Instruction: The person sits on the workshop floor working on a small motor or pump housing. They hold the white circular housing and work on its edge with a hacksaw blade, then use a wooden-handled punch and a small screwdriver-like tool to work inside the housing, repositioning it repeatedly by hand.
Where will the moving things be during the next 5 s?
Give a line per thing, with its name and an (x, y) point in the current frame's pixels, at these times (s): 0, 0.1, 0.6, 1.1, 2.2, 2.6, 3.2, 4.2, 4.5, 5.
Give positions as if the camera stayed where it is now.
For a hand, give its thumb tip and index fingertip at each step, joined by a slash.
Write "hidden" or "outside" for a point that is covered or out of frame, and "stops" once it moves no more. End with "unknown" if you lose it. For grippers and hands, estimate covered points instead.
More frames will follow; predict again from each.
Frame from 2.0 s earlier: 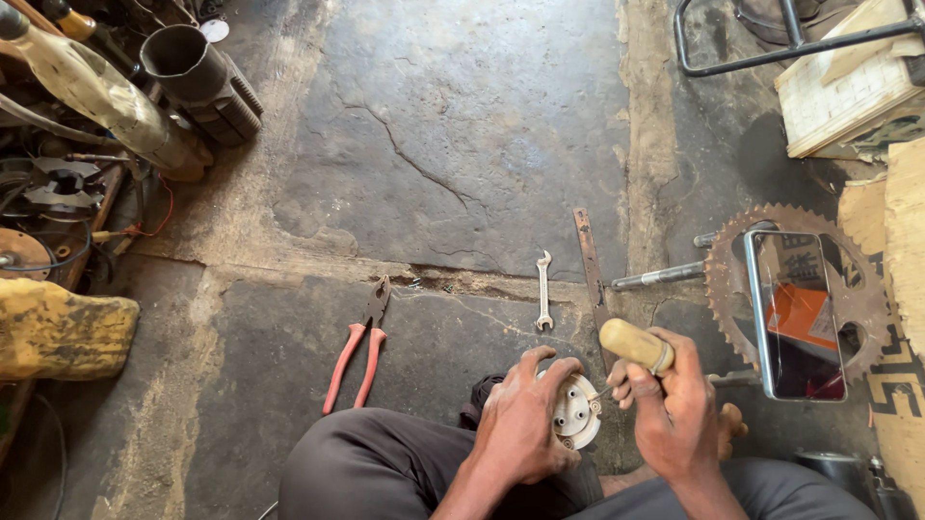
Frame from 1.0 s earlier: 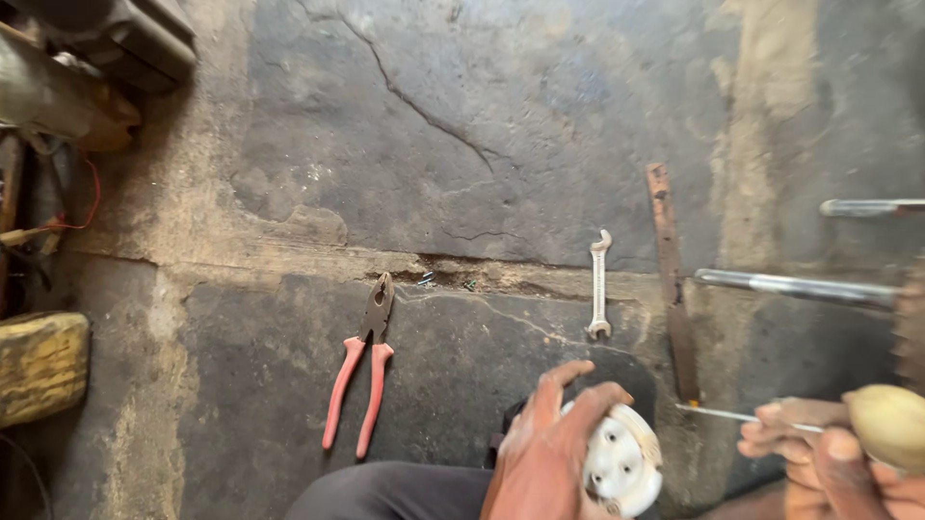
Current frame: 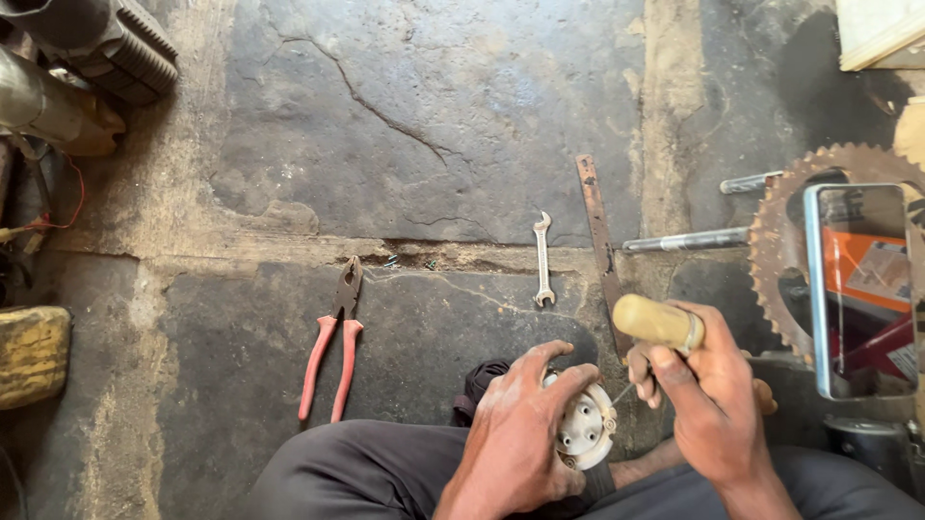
red pump motor with white circular housing: (582, 425) (581, 424) (588, 426) (574, 420) (573, 416) (574, 428) (559, 421) (570, 399) stops
wooden-handled screwdriver: (656, 325) (655, 322) (641, 324) (656, 309) (665, 313) (699, 327) (692, 342) (641, 287) (649, 286) (654, 294)
left hand: (577, 473)/(590, 371) (573, 474)/(589, 371) (577, 469)/(594, 372) (564, 477)/(583, 370) (563, 478)/(581, 367) (558, 469)/(577, 370) (545, 413)/(541, 335) (560, 451)/(572, 341) stops
right hand: (661, 352)/(656, 314) (659, 350)/(653, 312) (651, 349)/(643, 314) (652, 332)/(642, 303) (658, 337)/(653, 307) (687, 366)/(682, 318) (681, 372)/(681, 339) (634, 314)/(630, 290) (641, 309)/(636, 286) (646, 317)/(646, 291)

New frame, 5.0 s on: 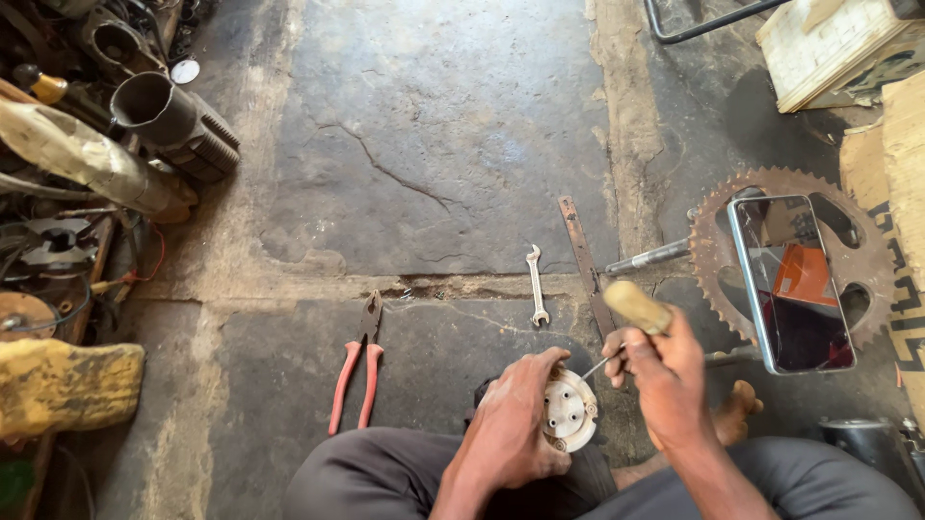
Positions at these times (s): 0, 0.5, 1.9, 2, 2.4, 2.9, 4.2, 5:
red pump motor with white circular housing: (568, 410) (563, 415) (563, 364) (562, 362) (565, 388) (575, 396) (602, 424) (592, 421)
wooden-handled screwdriver: (637, 309) (703, 304) (615, 312) (612, 319) (650, 300) (602, 329) (559, 307) (697, 284)
left hand: (563, 458)/(563, 354) (566, 462)/(550, 354) (601, 417)/(520, 300) (597, 413)/(533, 308) (590, 441)/(555, 340) (598, 458)/(567, 346) (618, 490)/(590, 384) (603, 462)/(577, 377)
right hand: (632, 330)/(631, 308) (690, 329)/(687, 303) (612, 338)/(610, 310) (612, 342)/(610, 313) (635, 325)/(634, 300) (592, 351)/(588, 329) (570, 337)/(555, 319) (693, 328)/(677, 306)

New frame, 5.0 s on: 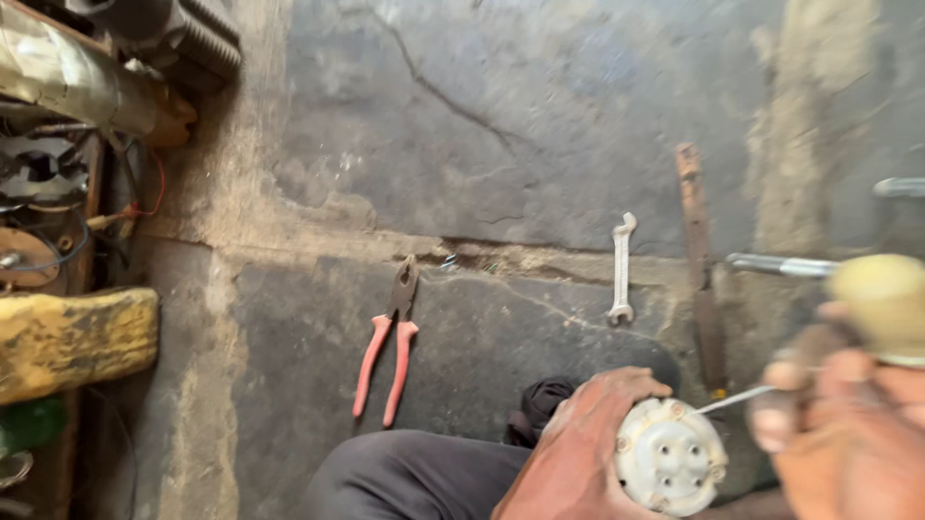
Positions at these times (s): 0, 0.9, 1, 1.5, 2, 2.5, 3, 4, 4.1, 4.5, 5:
red pump motor with white circular housing: (669, 456) (661, 438) (660, 438) (644, 423) (628, 400) (633, 386) (656, 378) (641, 382) (646, 384) (633, 393) (611, 384)
wooden-handled screwdriver: (879, 311) (918, 340) (911, 336) (908, 328) (689, 320) (644, 374) stops
left hand: (676, 510)/(657, 396) outside/(650, 372) outside/(647, 373) (644, 487)/(632, 354) (626, 454)/(616, 333) (640, 450)/(624, 320) (658, 432)/(647, 322) (648, 432)/(638, 332) (646, 435)/(636, 330) (636, 447)/(628, 338) (614, 439)/(598, 332)
right hand: (850, 371)/(827, 328) (841, 359)/(826, 314) (840, 361)/(830, 309) (773, 292)/(771, 258) (658, 285)/(691, 276) (667, 333)/(708, 294) (811, 337)/(908, 315) (812, 350)/(910, 326) (802, 352)/(898, 327) (808, 360)/(897, 330) (727, 436)/(727, 372)

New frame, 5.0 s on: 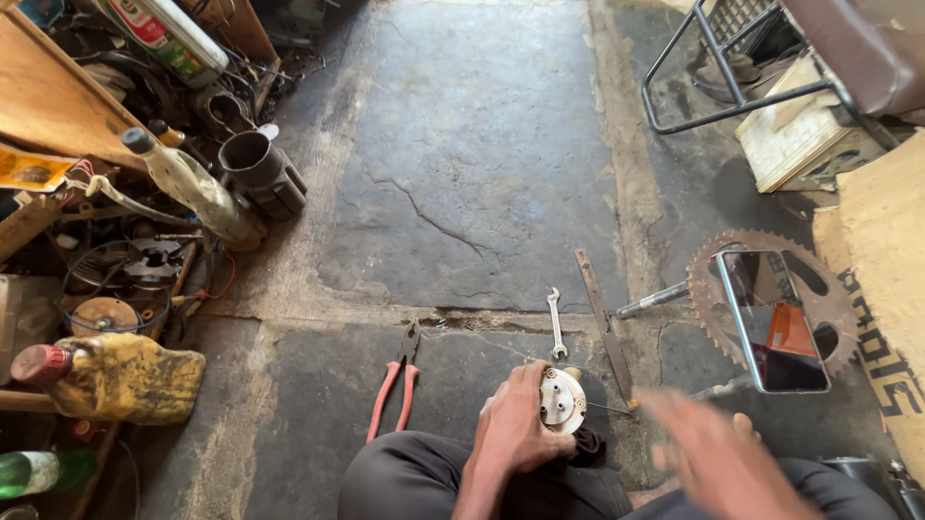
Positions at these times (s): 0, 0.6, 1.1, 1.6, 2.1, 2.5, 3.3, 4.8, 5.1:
red pump motor with white circular housing: (561, 402) (565, 412) (554, 389) (540, 386) (519, 389) (533, 408) (544, 415) (536, 419) (533, 423)
wooden-handled screwdriver: (574, 376) (578, 381) (576, 328) (637, 305) (617, 315) (573, 371) (563, 377) (557, 363) (557, 363)
rusty flat hacksaw blade: (606, 329) (606, 329) (606, 329) (606, 329) (606, 329) (606, 329) (606, 329) (581, 291) (622, 268)
left hand: (569, 441)/(547, 366) (571, 455)/(551, 371) (565, 424)/(531, 347) (557, 411)/(529, 336) (510, 351)/(476, 348) (518, 380)/(502, 355) (535, 382)/(517, 363) (511, 368)/(507, 361) (511, 374)/(510, 367)
right hand: (649, 443)/(635, 388) (607, 413)/(601, 401) (585, 346)/(592, 339) (626, 329)/(620, 321) (597, 336)/(596, 333) (584, 383)/(585, 377) (578, 404)/(574, 393) (578, 369)/(572, 349) (576, 351)/(594, 339)

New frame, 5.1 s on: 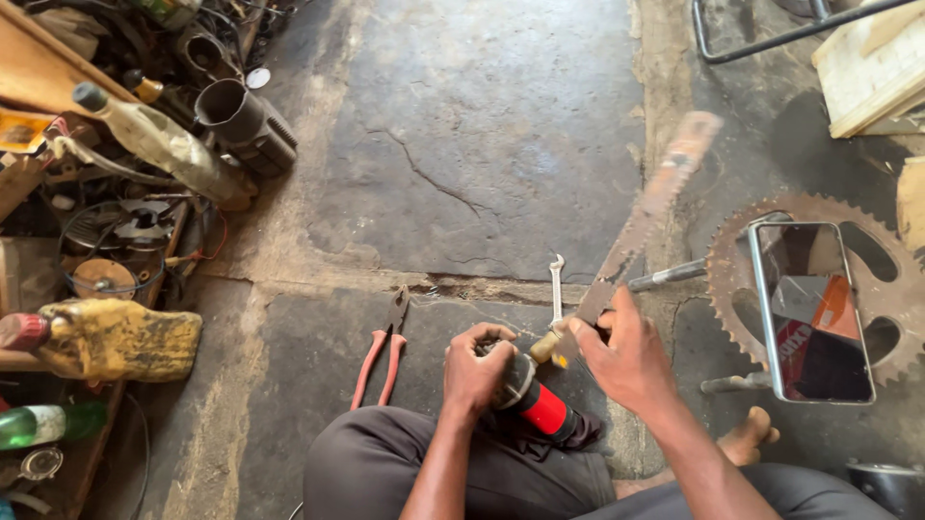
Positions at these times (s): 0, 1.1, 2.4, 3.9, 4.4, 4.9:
red pump motor with white circular housing: (529, 396) (528, 395) (525, 387) (535, 368) (536, 379) (531, 370)
rusty flat hacksaw blade: (636, 235) (577, 275) (539, 272) (613, 228) (584, 295) (583, 302)
left hand: (508, 344)/(510, 337) (506, 331)/(498, 334) (510, 340)/(488, 332) (523, 335)/(513, 323) (475, 325)/(514, 332) (473, 325)/(499, 336)
right hand: (578, 326)/(600, 313) (544, 340)/(553, 329) (546, 348)/(555, 338) (614, 308)/(612, 283) (616, 349)/(624, 329) (617, 351)/(634, 324)

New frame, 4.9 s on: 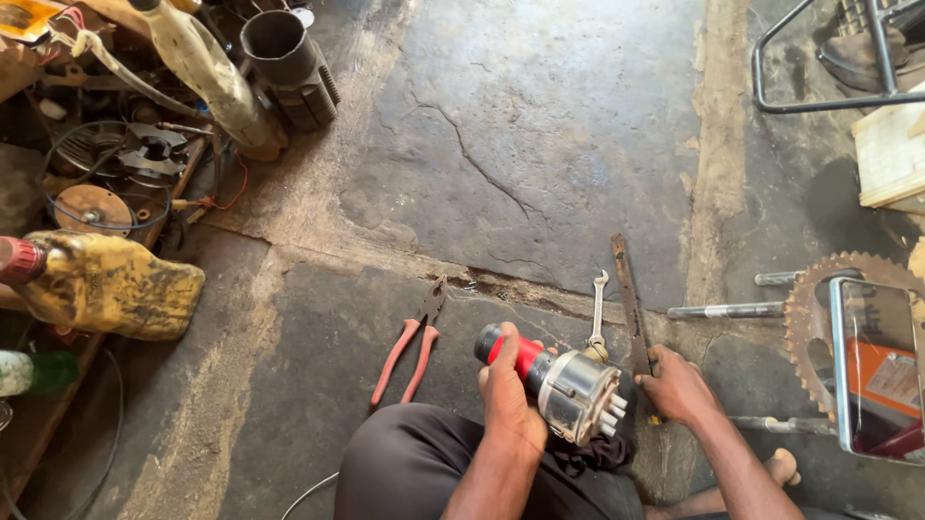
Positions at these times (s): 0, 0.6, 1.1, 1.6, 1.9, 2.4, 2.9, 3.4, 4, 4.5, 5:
red pump motor with white circular housing: (556, 381) (543, 381) (580, 369) (601, 379) (604, 386) stops
wooden-handled screwdriver: (596, 354) (596, 354) (619, 336) (770, 327) (722, 328) (712, 333) (714, 339) (728, 341) (702, 354) (693, 369) (716, 350)
left hand: (503, 327)/(525, 342) (519, 326)/(513, 328) (617, 375)/(585, 337) (629, 405)/(608, 361) (645, 410)/(609, 369) (648, 408)/(616, 367) (637, 406)/(616, 360) (634, 413)/(616, 365) (634, 410)/(617, 367) (629, 407)/(618, 368) (627, 409)/(612, 364)
right hand: (628, 372)/(644, 347) (620, 350)/(637, 333) (616, 346)/(622, 338) (696, 357)/(698, 342) (659, 365)/(659, 350) (658, 356)/(652, 344) (663, 357)/(653, 334) (660, 361)/(648, 347) (644, 367)/(637, 356) (636, 377)/(639, 364) (647, 368)/(634, 358)

